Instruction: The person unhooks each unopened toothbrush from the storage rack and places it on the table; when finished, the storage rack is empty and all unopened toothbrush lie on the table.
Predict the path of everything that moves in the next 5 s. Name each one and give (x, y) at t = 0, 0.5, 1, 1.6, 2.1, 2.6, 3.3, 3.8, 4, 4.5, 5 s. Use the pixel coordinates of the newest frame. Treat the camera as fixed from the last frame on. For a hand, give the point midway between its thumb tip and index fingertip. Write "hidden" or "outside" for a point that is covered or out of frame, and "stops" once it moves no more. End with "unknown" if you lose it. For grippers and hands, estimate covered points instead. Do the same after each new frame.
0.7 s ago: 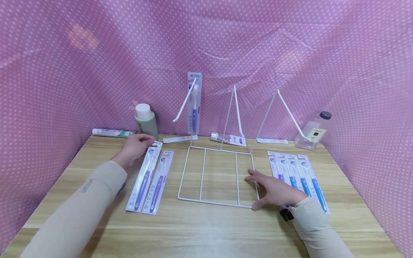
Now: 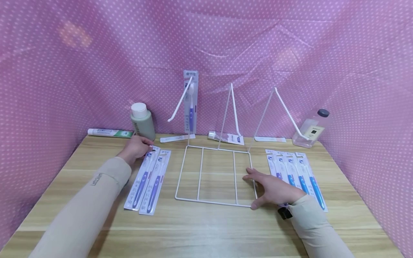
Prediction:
packaged purple toothbrush: (191, 102) (191, 102) (191, 102) (191, 102) (183, 115) (175, 136) (167, 150) (157, 153) (135, 151) (130, 168) (131, 174)
left hand: (150, 147) (156, 130) (173, 65) (186, 76) (179, 88) (173, 106) (163, 117) (150, 114) (133, 110) (134, 136) (138, 146)

